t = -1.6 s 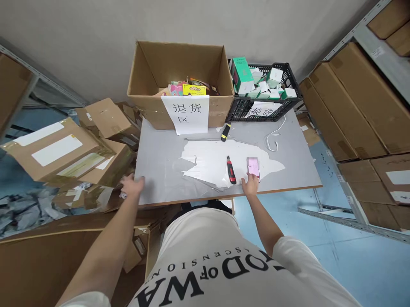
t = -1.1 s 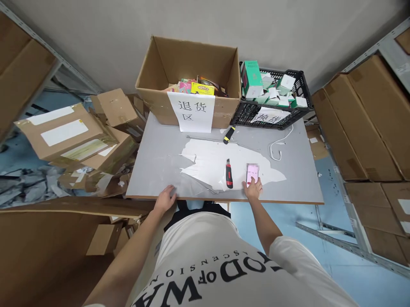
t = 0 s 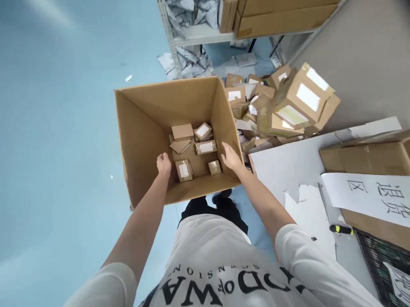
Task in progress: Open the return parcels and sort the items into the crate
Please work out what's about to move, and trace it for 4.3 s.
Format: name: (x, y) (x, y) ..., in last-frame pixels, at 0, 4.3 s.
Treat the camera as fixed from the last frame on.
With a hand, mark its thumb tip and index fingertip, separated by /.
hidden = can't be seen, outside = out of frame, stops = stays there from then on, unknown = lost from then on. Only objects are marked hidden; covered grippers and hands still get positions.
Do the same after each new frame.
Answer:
left hand: (165, 153)/(164, 153) (180, 173)/(192, 161)
right hand: (224, 155)/(223, 142) (221, 168)/(217, 159)

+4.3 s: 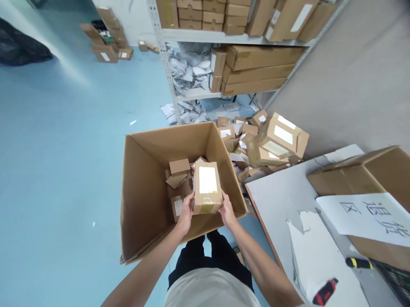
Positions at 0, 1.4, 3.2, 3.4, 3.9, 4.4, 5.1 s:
small taped cardboard parcel with white labels: (207, 187) (338, 262) (349, 266) (350, 263) (336, 259) (324, 254) (331, 259)
left hand: (187, 206)/(196, 194) (337, 254)/(323, 246) (350, 229)/(338, 232) (338, 228)/(330, 229) (319, 238)/(310, 229) (303, 241)/(302, 232) (317, 235)/(312, 229)
right hand: (225, 199)/(219, 190) (337, 282)/(342, 274) outside/(355, 295) outside/(368, 292) (371, 295)/(357, 281) (328, 289)/(331, 280) (358, 294)/(340, 287)

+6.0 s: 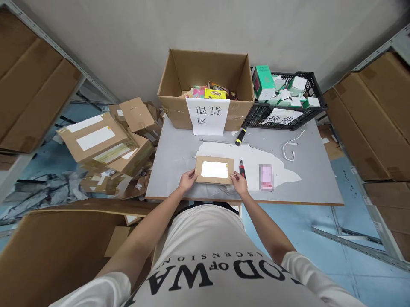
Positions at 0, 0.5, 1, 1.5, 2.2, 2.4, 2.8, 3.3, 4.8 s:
left hand: (199, 175)/(197, 169) (199, 184)/(199, 177) (195, 171)/(197, 172) (200, 173)/(198, 166) (200, 180)/(200, 173) (200, 177)/(200, 171) (198, 171)/(197, 166) (200, 175)/(199, 168) (199, 171)/(198, 166)
right hand: (232, 176)/(232, 172) (228, 187)/(228, 177) (233, 172)/(232, 176) (233, 170)/(233, 171) (231, 182)/(230, 174) (231, 179)/(229, 175) (234, 170)/(232, 171) (232, 171)/(231, 172) (233, 167)/(233, 175)

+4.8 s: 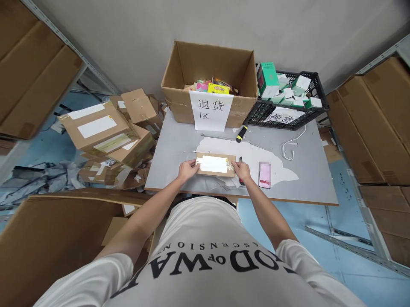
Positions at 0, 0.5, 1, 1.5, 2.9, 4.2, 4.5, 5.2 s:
red and black utility knife: (241, 164) (241, 164) (240, 168) (240, 158) (117, 129) (260, 168) (265, 170) (263, 172)
left hand: (199, 165)/(198, 160) (199, 166)/(196, 158) (213, 180)/(217, 170) (211, 183)/(216, 170) (208, 187)/(216, 170) (211, 186)/(216, 170) (214, 181)/(215, 165) (217, 176)/(214, 154)
right hand: (232, 162)/(232, 170) (241, 165)/(239, 165) (238, 178)/(242, 173) (248, 172)/(252, 162) (218, 163)/(208, 159) (263, 175)/(256, 166) (254, 178)/(256, 169) (248, 181)/(247, 173)

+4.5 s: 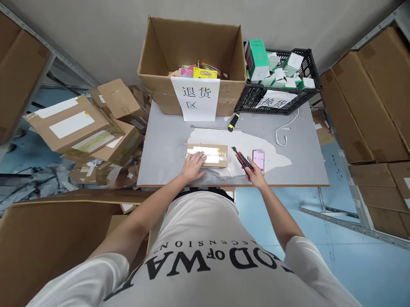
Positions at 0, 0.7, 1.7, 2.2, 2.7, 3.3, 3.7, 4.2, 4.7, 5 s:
red and black utility knife: (243, 160) (237, 167) (239, 173) (239, 179) (236, 160) (234, 152) (223, 125) (221, 125) (224, 154) (223, 152)
left hand: (206, 173)/(206, 157) (208, 168)/(205, 145) (208, 168)/(205, 145) (208, 170)/(205, 146) (173, 142)/(183, 145) (174, 151)/(189, 153) (179, 169)/(199, 168) (180, 166)/(197, 171) (181, 142)/(198, 148) (184, 145)/(199, 149)
right hand: (246, 167)/(248, 157) (240, 170)/(240, 162) (242, 179)/(240, 170) (244, 184)/(242, 175) (237, 161)/(236, 160) (236, 154)/(234, 154) (225, 125)/(223, 127) (223, 124)/(221, 127) (225, 156)/(223, 156) (224, 154)/(221, 154)

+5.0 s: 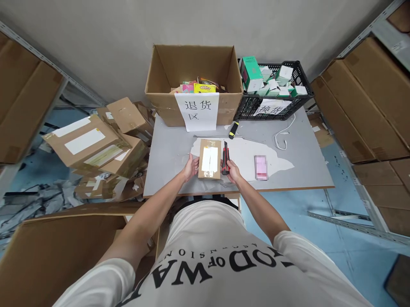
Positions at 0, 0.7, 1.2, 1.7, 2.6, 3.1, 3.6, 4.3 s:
red and black utility knife: (225, 159) (204, 139) (213, 129) (238, 163) (238, 168) (237, 175) (239, 170) (241, 165)
left hand: (189, 154)/(203, 157) (201, 172)/(208, 167) (211, 177)/(213, 174) (214, 167)/(207, 149) (209, 172)/(206, 149) (209, 173)/(207, 150) (208, 171)/(205, 153) (211, 183)/(209, 164)
right hand: (227, 160)/(224, 160) (210, 143)/(211, 144) (220, 135)/(220, 135) (240, 170)/(238, 168) (243, 176)/(239, 173) (243, 180)/(239, 179) unknown

